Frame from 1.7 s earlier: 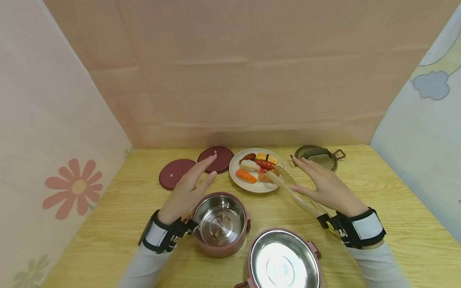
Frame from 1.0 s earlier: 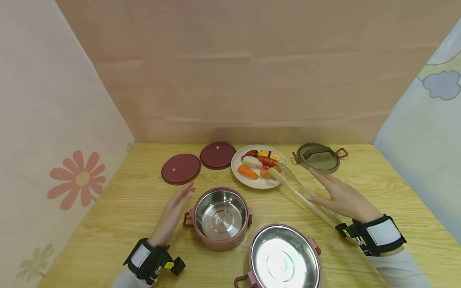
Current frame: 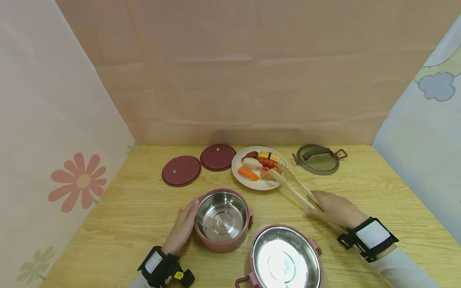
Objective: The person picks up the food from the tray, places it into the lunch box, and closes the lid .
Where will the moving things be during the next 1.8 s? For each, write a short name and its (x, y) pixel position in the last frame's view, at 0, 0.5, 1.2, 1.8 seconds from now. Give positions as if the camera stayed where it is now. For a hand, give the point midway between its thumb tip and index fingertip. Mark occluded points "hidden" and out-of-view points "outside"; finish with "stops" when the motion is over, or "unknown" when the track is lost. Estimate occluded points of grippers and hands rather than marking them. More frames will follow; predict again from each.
cream food tongs: (302, 194) (301, 194) (304, 186) (295, 177)
right hand: (313, 206) (313, 204) (318, 195) (307, 181)

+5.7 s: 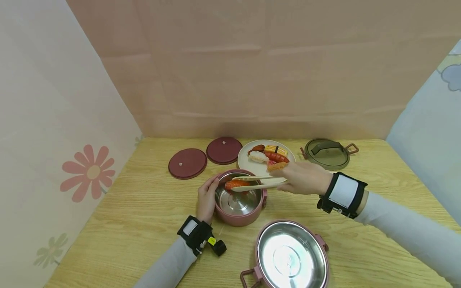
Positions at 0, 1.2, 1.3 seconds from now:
cream food tongs: (272, 182) (275, 177) (275, 171)
right hand: (278, 186) (281, 180) (284, 174)

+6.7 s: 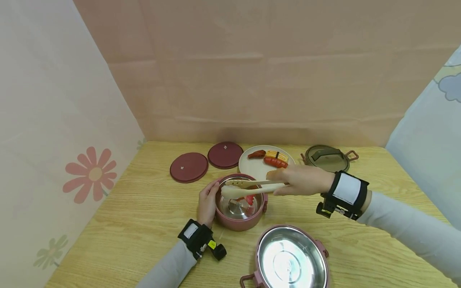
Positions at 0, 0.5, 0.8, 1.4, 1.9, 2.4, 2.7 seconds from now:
white sushi piece: (233, 191) (230, 197) stops
right hand: (276, 192) (270, 198) (268, 198) (268, 199) (268, 199) (270, 196) (276, 188)

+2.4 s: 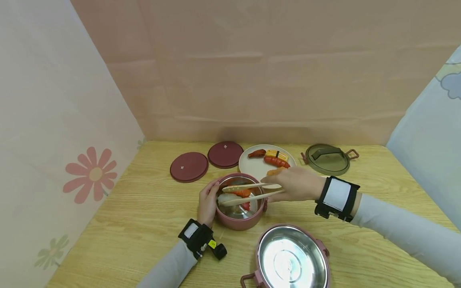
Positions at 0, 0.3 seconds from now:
right hand: (269, 196) (275, 187)

